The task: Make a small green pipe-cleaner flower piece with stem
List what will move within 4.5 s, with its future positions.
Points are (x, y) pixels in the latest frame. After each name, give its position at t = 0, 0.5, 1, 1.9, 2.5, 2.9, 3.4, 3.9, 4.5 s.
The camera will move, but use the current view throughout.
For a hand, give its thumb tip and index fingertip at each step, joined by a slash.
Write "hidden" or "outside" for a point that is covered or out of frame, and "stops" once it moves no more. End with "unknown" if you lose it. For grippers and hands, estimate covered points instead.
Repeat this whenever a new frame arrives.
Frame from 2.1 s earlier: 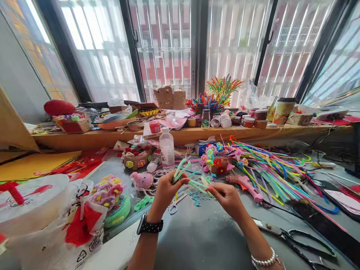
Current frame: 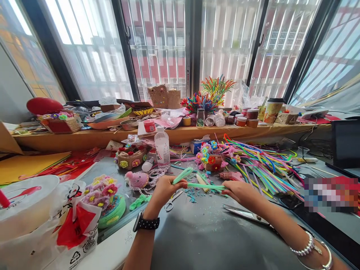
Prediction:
black-handled large scissors: (262, 220) (262, 220) (262, 220) (270, 225) (253, 218) (207, 177) (209, 178) (220, 173) (220, 174)
folded mint-green pipe cleaners: (192, 181) (191, 179) (189, 176) (180, 168) (177, 168) (171, 164) (170, 164) (180, 166) (179, 169)
left hand: (187, 183)/(187, 186) (188, 182)/(187, 187) (189, 179)/(188, 184) (178, 172)/(176, 175) (177, 171)/(173, 175) (171, 167)/(168, 172) (169, 167)/(168, 171) (177, 168)/(175, 173) (179, 170)/(178, 174)
right hand: (222, 190)/(224, 193) (220, 187)/(220, 189) (224, 170)/(225, 174) (306, 247)/(291, 241) (271, 237)/(249, 232) (229, 195)/(209, 203) (233, 192)/(214, 206) (242, 186)/(220, 198) (244, 189)/(220, 200)

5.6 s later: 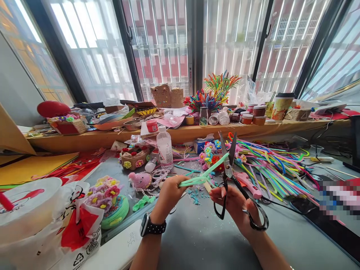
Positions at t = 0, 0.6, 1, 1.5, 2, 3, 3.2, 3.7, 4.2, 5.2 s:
black-handled large scissors: (230, 175) (230, 179) (238, 174) (278, 225) (279, 229) (281, 232) stops
folded mint-green pipe cleaners: (198, 178) (196, 174) (193, 172) (189, 173) (186, 173) (189, 173) (188, 174) (186, 174) (183, 173) (187, 174)
left hand: (189, 183)/(193, 186) (183, 180)/(189, 183) (180, 179)/(185, 180) (177, 177)/(180, 178) (179, 176)/(179, 181) (179, 176)/(179, 181) (179, 176)/(179, 183) (177, 176)/(178, 182) (173, 176)/(175, 181) (183, 174)/(184, 182)
right hand: (249, 200)/(224, 197) (247, 206)/(228, 205) (245, 195)/(236, 200) (294, 251)/(291, 242) (309, 258)/(301, 243) (220, 179)/(218, 178) (220, 179)/(218, 179) (219, 181)/(217, 181) (218, 182)/(216, 183) (212, 188)/(207, 183)

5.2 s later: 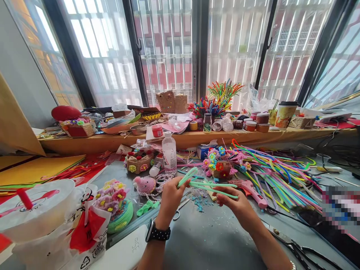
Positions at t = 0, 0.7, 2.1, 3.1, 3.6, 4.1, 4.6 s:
folded mint-green pipe cleaners: (192, 180) (179, 174) (198, 184) (198, 182) (198, 184) stops
left hand: (188, 180)/(189, 187) (178, 178)/(176, 178) (206, 193)/(204, 185) (201, 188)/(200, 191) (199, 188)/(199, 193) (199, 186)/(197, 190) (193, 186)/(196, 192)
right hand: (218, 195)/(212, 189) (230, 185)/(226, 183) (219, 191)/(216, 193) (211, 201)/(209, 188) (212, 201)/(208, 192) (210, 202)/(207, 201) (209, 203)/(207, 206)

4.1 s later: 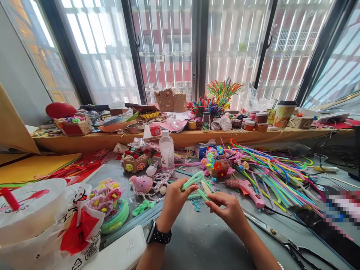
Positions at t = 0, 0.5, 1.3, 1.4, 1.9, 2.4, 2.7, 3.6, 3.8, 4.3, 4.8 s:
folded mint-green pipe cleaners: (195, 184) (197, 184) (195, 183) (196, 184) (193, 181) (195, 183) (195, 184) (202, 189) (209, 187) (202, 194) (185, 179)
left hand: (197, 185)/(194, 189) (191, 186)/(193, 192) (197, 190)/(197, 191) (196, 191)/(197, 192) (200, 193)/(199, 193) (208, 201)/(206, 194) (208, 199)/(207, 194) (208, 204)/(207, 211) (195, 192)/(194, 198) (197, 182)/(196, 184) (187, 185)/(181, 191)
right hand: (207, 202)/(205, 200) (206, 203)/(204, 206) (207, 201)/(203, 198) (208, 200)/(203, 197) (212, 177)/(210, 178) (213, 176)/(210, 178) (213, 177)/(211, 179) (204, 186)/(203, 190) (219, 177)/(217, 177) (209, 182)/(211, 190) (215, 179)/(211, 180)

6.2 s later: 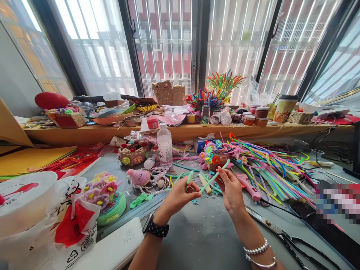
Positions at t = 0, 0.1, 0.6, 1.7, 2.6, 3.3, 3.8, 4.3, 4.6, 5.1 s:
folded mint-green pipe cleaners: (197, 182) (197, 183) (191, 181) (188, 179) (189, 179) (189, 182) (188, 182) (187, 182) stops
left hand: (203, 194)/(195, 191) (202, 193)/(193, 190) (194, 180)/(183, 182) (190, 176)/(189, 176) (188, 177)/(184, 181) (187, 180)/(182, 184) (187, 182)/(185, 184) (185, 181)/(179, 184) (184, 180)/(179, 184) (182, 178)/(173, 184)
right hand: (219, 170)/(219, 172) (219, 170)/(220, 172) (209, 175)/(209, 174) (200, 182)/(198, 181) (198, 187)/(195, 180) (197, 188)/(192, 186) (198, 187)/(193, 185) (198, 189)/(193, 185) (197, 189)/(193, 188) (194, 192)/(194, 192)

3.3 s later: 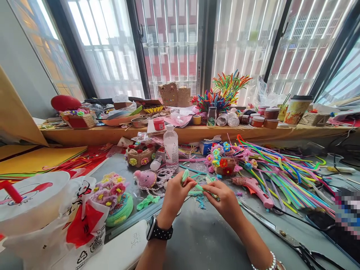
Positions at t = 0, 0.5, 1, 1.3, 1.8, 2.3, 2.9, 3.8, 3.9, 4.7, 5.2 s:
folded mint-green pipe cleaners: (197, 184) (196, 185) (195, 185) (194, 186) (193, 186) (193, 185) (200, 179) (207, 190) (207, 190) (192, 177) (192, 178)
left hand: (194, 182)/(189, 187) (195, 185)/(193, 186) (192, 183)/(187, 187) (192, 183)/(187, 186) (189, 181)/(180, 186) (191, 179)/(176, 184) (187, 172)/(189, 186) (211, 192)/(209, 192) (210, 192)/(208, 192) (185, 179)/(187, 179) (175, 183)/(177, 180)
right hand: (205, 191)/(200, 189) (206, 191)/(201, 188) (206, 193)/(200, 188) (205, 193)/(200, 191) (202, 195)/(201, 196) (203, 192)/(202, 192) (216, 180)/(211, 176) (210, 184)/(209, 185) (210, 184)/(210, 185) (212, 184)/(207, 178) (212, 183)/(210, 178)

